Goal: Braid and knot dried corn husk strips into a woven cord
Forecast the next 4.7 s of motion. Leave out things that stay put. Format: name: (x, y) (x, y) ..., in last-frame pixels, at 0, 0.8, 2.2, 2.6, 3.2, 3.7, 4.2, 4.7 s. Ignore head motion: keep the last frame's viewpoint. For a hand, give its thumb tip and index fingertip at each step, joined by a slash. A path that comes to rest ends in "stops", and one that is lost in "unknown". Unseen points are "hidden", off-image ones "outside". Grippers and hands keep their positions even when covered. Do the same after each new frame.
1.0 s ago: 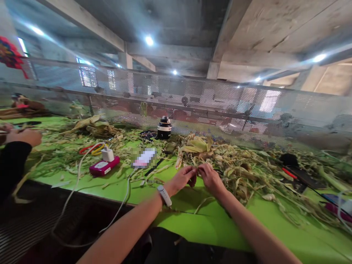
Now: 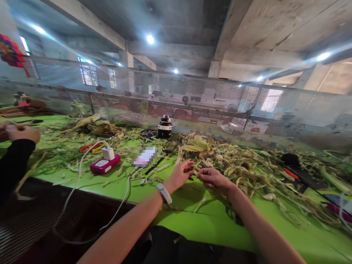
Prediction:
braided corn husk cord: (196, 172) (199, 172) (198, 171) (198, 165) (196, 167) (196, 166) (196, 167) (194, 163)
left hand: (199, 172)/(196, 166) (201, 174)/(198, 171) (200, 171)/(196, 171) (200, 170)/(195, 168) (197, 168)/(195, 165) (195, 164)/(195, 164) stops

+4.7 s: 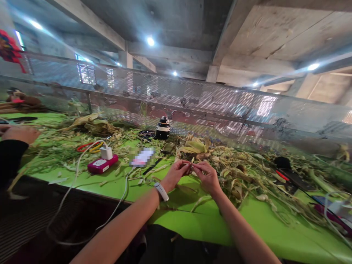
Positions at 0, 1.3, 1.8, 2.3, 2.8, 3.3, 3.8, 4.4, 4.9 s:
left hand: (192, 165)/(191, 165) (193, 167)/(186, 163) (191, 167)/(187, 165) (190, 168)/(188, 165) (192, 167)/(188, 166) (191, 171)/(192, 169) (191, 171)/(194, 169) (192, 173)/(195, 173) (191, 173)/(194, 174)
right hand: (194, 168)/(191, 166) (194, 168)/(190, 169) (191, 171)/(188, 171) (190, 173)/(187, 176) (193, 172)/(190, 171) (191, 169)/(190, 169) (192, 169)/(191, 168) (193, 169)/(189, 166) (192, 170)/(190, 172)

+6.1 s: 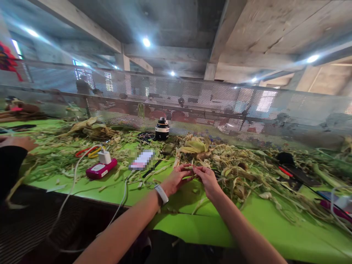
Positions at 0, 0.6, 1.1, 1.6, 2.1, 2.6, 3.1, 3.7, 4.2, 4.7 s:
left hand: (192, 172)/(191, 166) (195, 173)/(193, 167) (194, 169)/(193, 166) (196, 171)/(194, 170) (193, 169)/(188, 161) (190, 169)/(185, 165) (191, 168)/(188, 167) (191, 168)/(189, 166) (188, 164)/(184, 161) (192, 168)/(186, 166)
right hand: (193, 168)/(195, 170) (193, 168)/(196, 172) (193, 166)/(195, 172) (195, 166)/(196, 168) (194, 168)/(192, 171) (193, 170)/(189, 171) (193, 171)/(189, 172) (190, 173)/(188, 173) (193, 172)/(189, 165) (193, 166)/(192, 169)

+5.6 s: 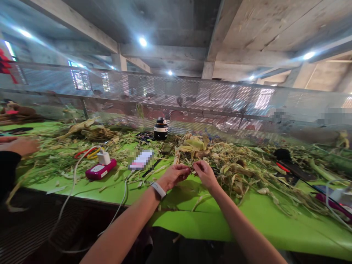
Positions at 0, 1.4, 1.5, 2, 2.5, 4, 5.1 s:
left hand: (191, 170)/(189, 169) (187, 164)/(186, 163) (188, 165)/(186, 164) (195, 172)/(191, 172) stops
right hand: (192, 164)/(194, 168) (187, 171)/(191, 180) (192, 165)/(193, 171) (194, 162)/(195, 166) (194, 163)/(197, 170) (191, 164)/(192, 172) (192, 167)/(195, 176)

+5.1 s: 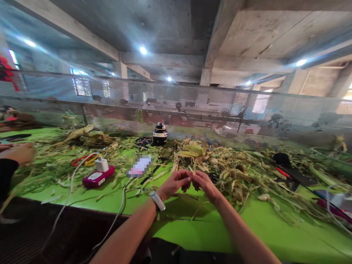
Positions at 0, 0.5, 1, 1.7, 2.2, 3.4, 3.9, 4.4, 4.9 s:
left hand: (194, 178)/(190, 182) (193, 178)/(188, 183) (192, 176)/(187, 180) (193, 176)/(189, 178) (190, 173)/(187, 169) (181, 165)/(182, 171) (195, 172)/(194, 168) (198, 170)/(198, 173) (198, 172)/(198, 175)
right hand: (191, 173)/(194, 182) (189, 172)/(192, 181) (194, 168)/(194, 181) (197, 166)/(198, 177) (195, 167)/(198, 176) (200, 175)/(199, 165) (203, 161)/(197, 160) (196, 170)/(194, 169) (199, 172)/(196, 173)

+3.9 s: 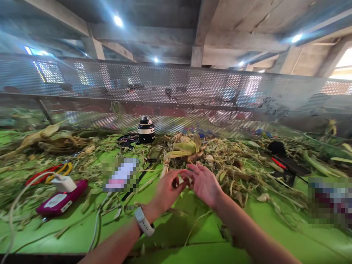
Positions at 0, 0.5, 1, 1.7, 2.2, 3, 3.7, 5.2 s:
braided corn husk cord: (185, 180) (187, 179) (190, 183) (191, 180) (190, 181) (190, 184) (185, 181) (185, 183)
black-handled scissors: hidden hidden hidden hidden hidden (206, 179) (205, 173) (198, 182)
left hand: (188, 183)/(187, 176) (192, 178)/(192, 180) (192, 182)/(192, 184) (191, 181)/(187, 176) (189, 182)/(186, 178) (185, 176)/(177, 174) (179, 170)/(171, 171) (181, 173)/(172, 174)
right hand: (197, 166)/(190, 166) (189, 178)/(187, 176) (193, 181)/(189, 182) (194, 175)/(196, 181) (194, 177)/(196, 181) (211, 182)/(209, 177) (212, 179)/(208, 173) (196, 188)/(204, 184)

